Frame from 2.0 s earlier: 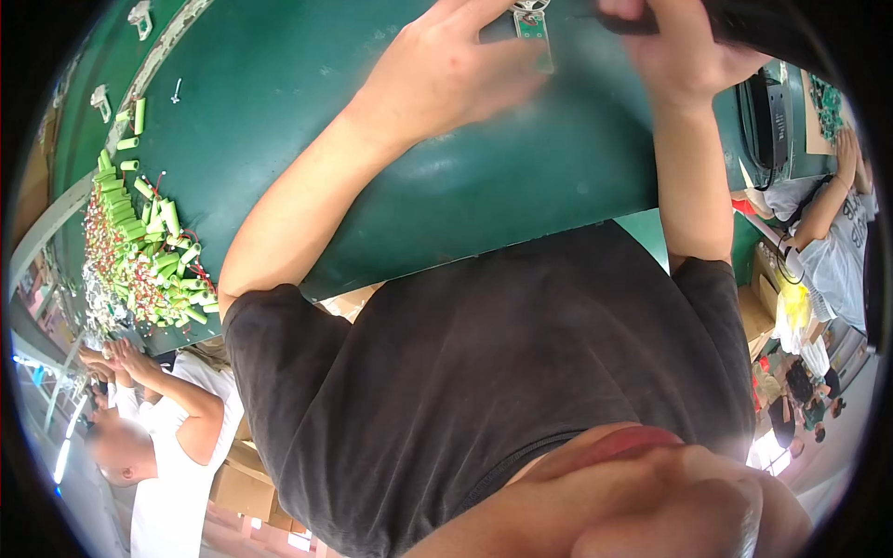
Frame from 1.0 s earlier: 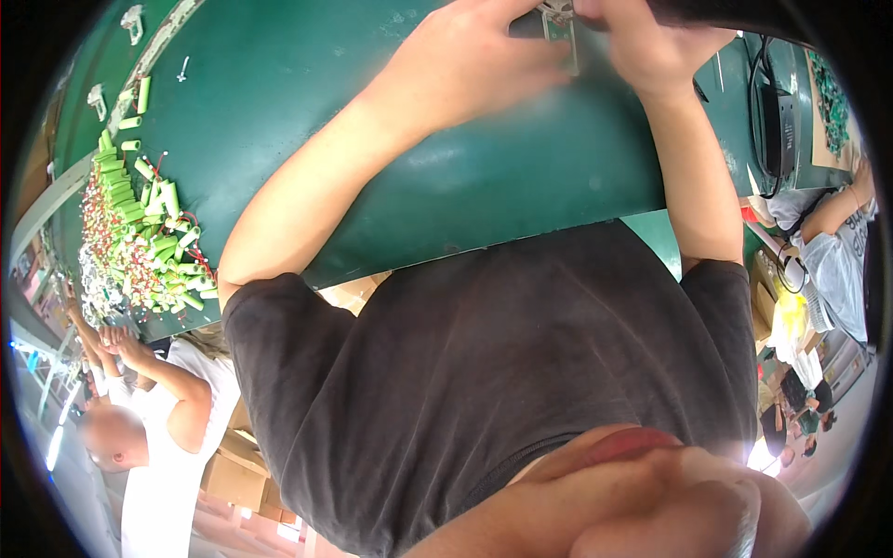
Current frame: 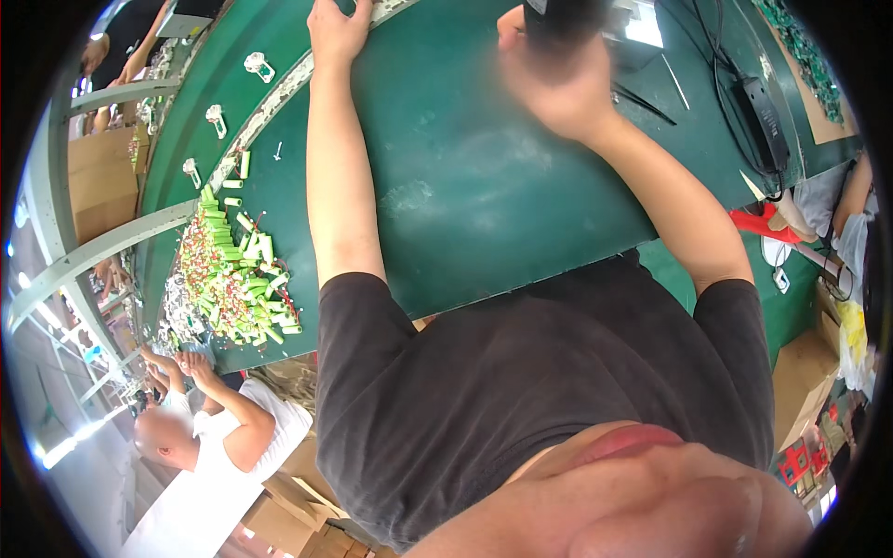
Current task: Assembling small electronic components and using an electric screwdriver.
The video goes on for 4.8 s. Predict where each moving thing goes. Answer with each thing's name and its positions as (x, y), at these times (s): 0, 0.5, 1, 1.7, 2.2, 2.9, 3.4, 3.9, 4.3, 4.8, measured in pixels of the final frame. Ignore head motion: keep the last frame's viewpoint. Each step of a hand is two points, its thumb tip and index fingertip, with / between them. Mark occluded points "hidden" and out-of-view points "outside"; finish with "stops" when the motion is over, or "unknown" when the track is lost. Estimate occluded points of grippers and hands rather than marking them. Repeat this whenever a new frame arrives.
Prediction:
black electric screwdriver: (562, 28) (576, 9) (575, 3) (594, 11) (593, 6) (593, 15) (588, 19) (564, 14) (567, 13) hidden
white fan housing with circuit board: (402, 11) outside (319, 2) (254, 80) stops
left hand: outside outside outside (241, 535)/outside (285, 523)/outside (297, 532)/(312, 556) (310, 529)/outside outside outside (446, 22)/(454, 19)
right hand: (504, 65)/(515, 18) (508, 59)/(516, 14) (509, 59)/(520, 5) (516, 62)/(531, 20) (516, 60)/(533, 14) (514, 61)/(531, 17) (506, 65)/outside (505, 64)/(517, 15) (513, 50)/outside unknown

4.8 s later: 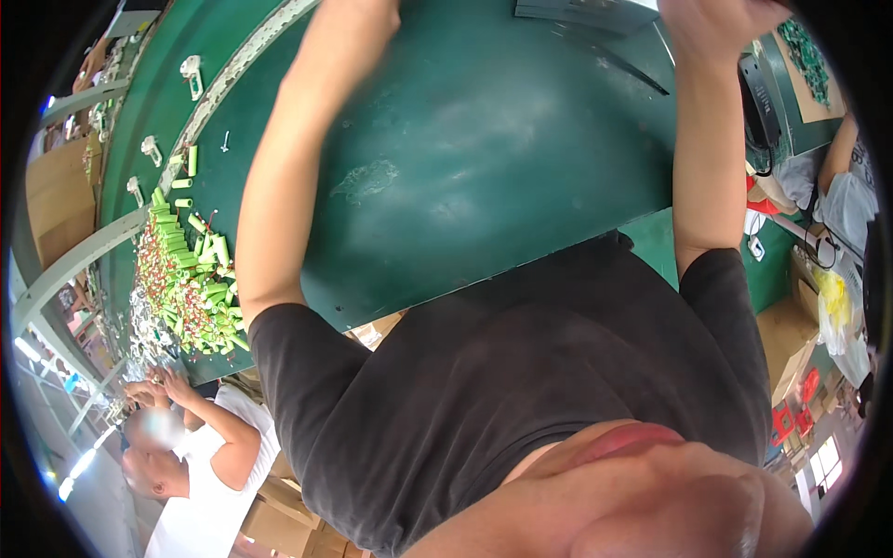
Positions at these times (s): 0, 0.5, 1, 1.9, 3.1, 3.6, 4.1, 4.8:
black electric screwdriver: hidden hidden hidden outside hidden (577, 27) (580, 10) outside
white fan housing with circuit board: hidden (494, 89) (500, 104) hidden hidden hidden hidden (207, 32)
white fan housing with circuit board: hidden hidden hidden hidden (513, 66) (509, 77) (513, 85) outside
left hand: outside (509, 116)/(506, 88) (508, 123)/(506, 97) (407, 11)/outside (530, 107)/(537, 34) (522, 112)/(515, 70) (520, 111)/(513, 80) outside

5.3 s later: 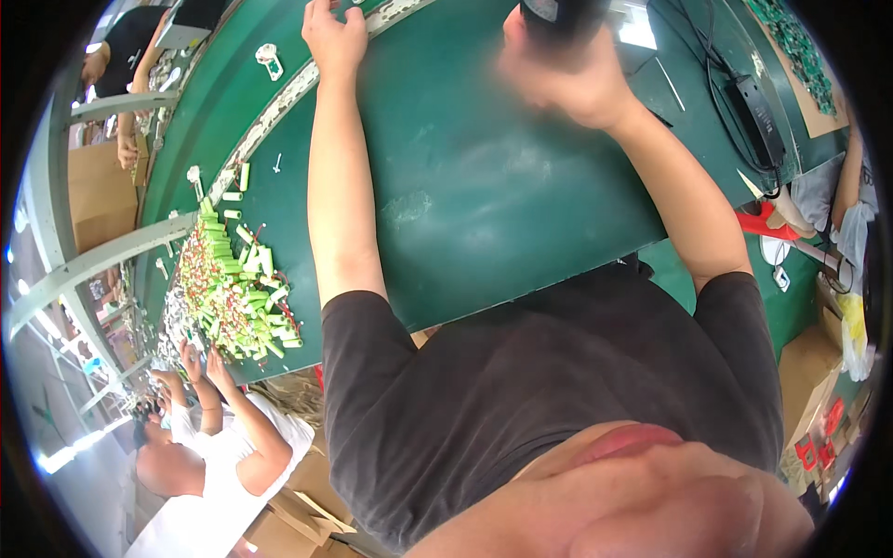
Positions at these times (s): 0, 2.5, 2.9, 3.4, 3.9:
black electric screwdriver: (561, 20) (553, 72) (536, 77) (569, 48) (592, 16)
white fan housing with circuit board: (339, 8) hidden hidden hidden (238, 124)
left hand: (351, 8)/outside (536, 126)/(536, 103) (527, 135)/(532, 113) (530, 138)/(536, 109) outside
right hand: (517, 86)/(534, 66) (541, 8)/(562, 12) (509, 18)/(541, 15) (521, 50)/(561, 34) (509, 58)/(528, 31)

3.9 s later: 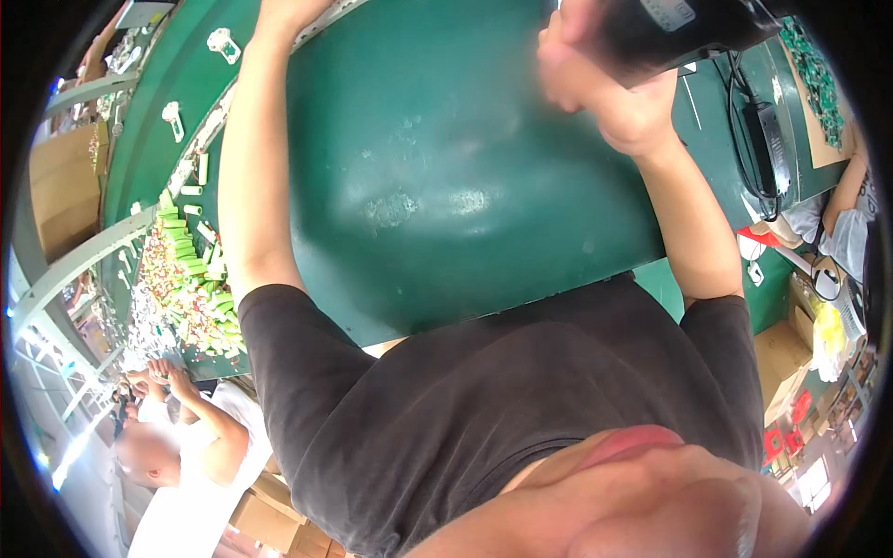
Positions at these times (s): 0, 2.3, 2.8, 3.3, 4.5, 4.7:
black electric screwdriver: (656, 31) hidden hidden (654, 64) (640, 39) (584, 22)
white fan housing with circuit board: hidden (538, 139) (534, 139) hidden outside outside
left hand: outside (551, 156)/(552, 135) (537, 150)/(539, 132) unknown

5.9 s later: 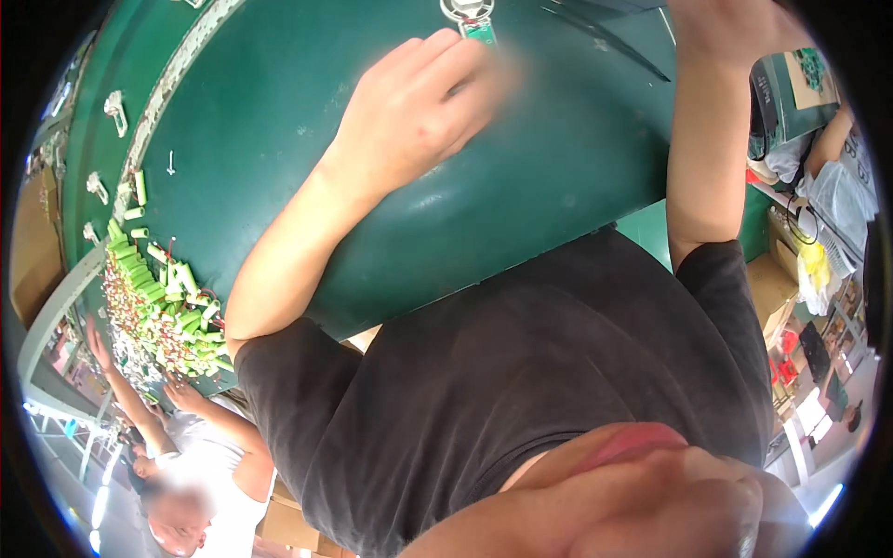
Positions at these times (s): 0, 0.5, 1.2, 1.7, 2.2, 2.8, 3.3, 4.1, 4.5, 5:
black electric screwdriver: (637, 0) (610, 20) (565, 12) outside outside outside outside (605, 24) (623, 10) outside
white fan housing with circuit board: (473, 20) (468, 78) (447, 101) (402, 80) (228, 46) (120, 58) stops
white fan housing with circuit board: hidden hidden hidden hidden hidden hidden (455, 27) (404, 113) (420, 128) (433, 119)
left hand: (472, 86)/(498, 68) (488, 98)/(488, 63) (485, 103)/(481, 72) (481, 95)/(482, 46) unknown

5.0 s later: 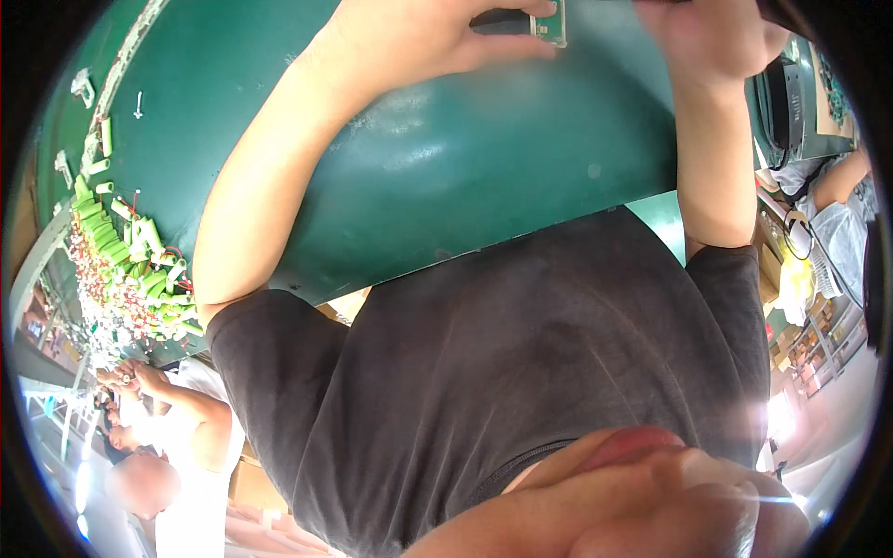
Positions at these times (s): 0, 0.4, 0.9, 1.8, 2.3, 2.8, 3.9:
white fan housing with circuit board: (548, 21) outside hidden hidden hidden hidden hidden
white fan housing with circuit board: hidden hidden hidden hidden outside (548, 7) outside

